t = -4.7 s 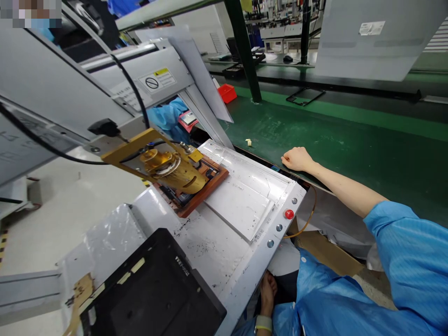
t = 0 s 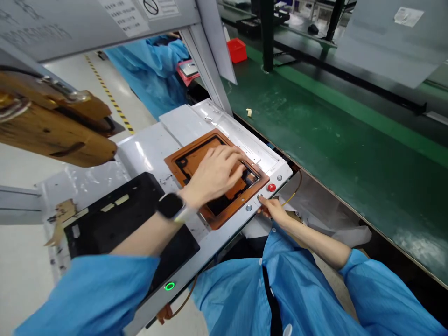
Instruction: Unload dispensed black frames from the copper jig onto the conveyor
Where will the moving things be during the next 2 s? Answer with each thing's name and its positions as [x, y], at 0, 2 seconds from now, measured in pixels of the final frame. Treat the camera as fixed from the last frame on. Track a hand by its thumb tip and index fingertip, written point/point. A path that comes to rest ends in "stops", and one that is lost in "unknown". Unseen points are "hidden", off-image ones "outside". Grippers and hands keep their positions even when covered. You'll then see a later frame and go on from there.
copper-colored rectangular jig frame: [216, 177] [200, 171]
left hand: [242, 165]/[242, 164] [225, 134]/[222, 143]
right hand: [257, 195]/[258, 213] [331, 160]/[327, 156]

